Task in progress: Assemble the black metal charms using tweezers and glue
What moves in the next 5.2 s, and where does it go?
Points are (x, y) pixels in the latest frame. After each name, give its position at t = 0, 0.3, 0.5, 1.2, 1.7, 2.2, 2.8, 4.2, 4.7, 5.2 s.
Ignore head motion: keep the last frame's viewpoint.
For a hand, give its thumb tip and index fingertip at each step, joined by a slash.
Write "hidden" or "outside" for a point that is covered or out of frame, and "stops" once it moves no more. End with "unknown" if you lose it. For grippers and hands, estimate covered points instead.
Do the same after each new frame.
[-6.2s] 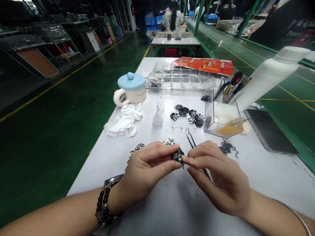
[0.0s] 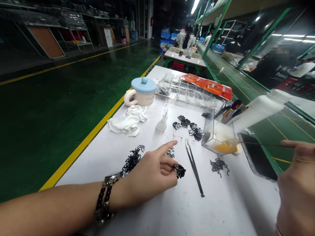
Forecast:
black and silver metal charm: (179, 170) (182, 172) (183, 170) (187, 180) (186, 183) (189, 175) (192, 183) hidden (193, 210) (194, 209)
left hand: (178, 177)/(175, 141) (181, 175)/(178, 149) (183, 173)/(181, 150) (189, 178)/(181, 155) (187, 183)/(181, 163) (190, 172)/(186, 158) (194, 198)/(182, 168) unknown

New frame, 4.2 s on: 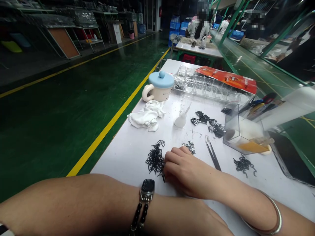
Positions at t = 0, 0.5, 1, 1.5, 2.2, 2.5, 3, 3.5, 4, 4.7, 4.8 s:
black and silver metal charm: hidden (234, 207) (235, 206) (243, 207) (237, 189) (239, 195) (238, 198) (242, 203) (242, 214) (248, 204) (242, 192)
small curved black metal piece: hidden (229, 163) hidden hidden (242, 183) (242, 186) hidden hidden hidden hidden hidden
right hand: (170, 174)/(170, 179) (233, 160)/(227, 165) (228, 164)/(224, 171) (233, 168)/(230, 172) (253, 182)/(251, 184) (256, 184)/(251, 187) (252, 188)/(253, 196) (251, 194)/(257, 202) (248, 216)/(234, 208) (266, 185)/(259, 179) (268, 178)/(268, 176)

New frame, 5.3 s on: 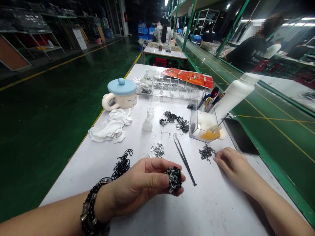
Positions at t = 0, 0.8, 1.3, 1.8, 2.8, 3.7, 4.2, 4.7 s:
black and silver metal charm: (174, 179) (172, 179) (167, 169) (168, 167) (168, 167) (169, 166) (171, 168) (173, 174)
small curved black metal piece: (214, 153) (217, 154) (195, 156) (175, 169) hidden hidden hidden hidden
left hand: (174, 180)/(181, 171) (171, 177)/(180, 169) (166, 170)/(174, 161) (167, 168)/(173, 162) (169, 166)/(170, 159) (170, 166)/(172, 161) (170, 167)/(173, 161) (164, 182)/(177, 166)
right hand: (215, 158)/(218, 160) (220, 155)/(220, 157) (197, 157)/(197, 155) (175, 172)/(182, 172) (178, 172)/(176, 171) (175, 175)/(178, 173) (176, 176)/(173, 161) (178, 179)/(173, 168)

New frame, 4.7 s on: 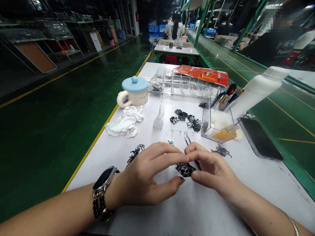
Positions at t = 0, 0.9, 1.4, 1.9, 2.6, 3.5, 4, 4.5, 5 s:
black and silver metal charm: (186, 169) (181, 172) (176, 167) (173, 164) hidden (179, 167) (181, 171) (179, 165) (171, 149)
black tweezers: (195, 159) (195, 159) (195, 159) (232, 156) (220, 171) (209, 169) (213, 169) (208, 162) hidden
left hand: (176, 176)/(190, 162) (173, 170)/(184, 168) (169, 166)/(180, 163) (167, 162)/(173, 162) (170, 164)/(173, 164) (181, 173)/(184, 168) (184, 173)/(188, 173) (180, 166)/(182, 167) (169, 149)/(172, 151)
right hand: (191, 175)/(185, 164) (191, 172)/(187, 165) (202, 151)/(188, 151) (214, 160)/(212, 152) (205, 173)/(203, 172) (188, 167)/(191, 164) (186, 164)/(199, 163) (192, 157)/(193, 159) unknown

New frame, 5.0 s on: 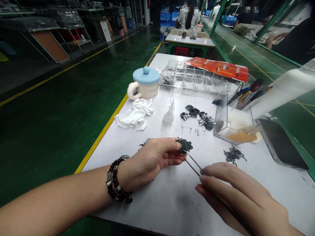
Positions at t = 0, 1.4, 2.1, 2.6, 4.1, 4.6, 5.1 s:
black and silver metal charm: (184, 146) (186, 153) (189, 175) stops
black tweezers: hidden (222, 154) (194, 143) stops
small translucent glue bottle: (169, 116) (169, 116) (166, 115) (253, 141) (264, 170) (243, 175) (201, 131)
left hand: (183, 145)/(185, 148) (189, 154)/(190, 154) (190, 176)/(192, 177) (191, 174)/(193, 178) (191, 176)/(194, 179) stops

